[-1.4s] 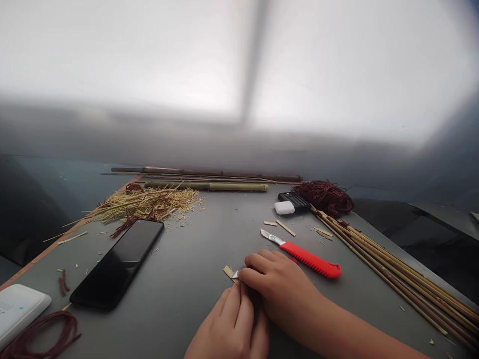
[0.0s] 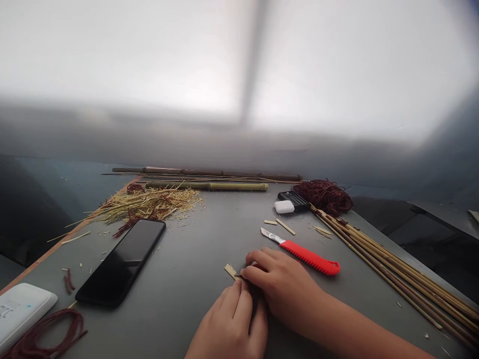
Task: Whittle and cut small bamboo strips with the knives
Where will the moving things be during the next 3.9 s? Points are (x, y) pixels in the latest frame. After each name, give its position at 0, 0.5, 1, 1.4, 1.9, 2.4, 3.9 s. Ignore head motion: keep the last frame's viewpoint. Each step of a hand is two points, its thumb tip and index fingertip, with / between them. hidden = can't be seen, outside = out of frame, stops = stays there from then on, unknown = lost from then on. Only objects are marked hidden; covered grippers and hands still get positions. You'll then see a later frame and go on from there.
small craft knife with dark blade: (241, 276) (236, 270) (234, 267) (233, 266) (231, 261) (242, 273) (233, 270)
left hand: (264, 321)/(261, 295) (273, 334)/(258, 295) outside/(256, 287) outside/(254, 287) (263, 331)/(254, 288) (249, 312)/(258, 296) (252, 313)/(256, 290)
right hand: (255, 278)/(245, 283) (249, 271)/(239, 277) (243, 269)/(236, 274) (241, 268)/(235, 272) (241, 263)/(231, 266) (255, 274)/(242, 281) (243, 268)/(236, 279)

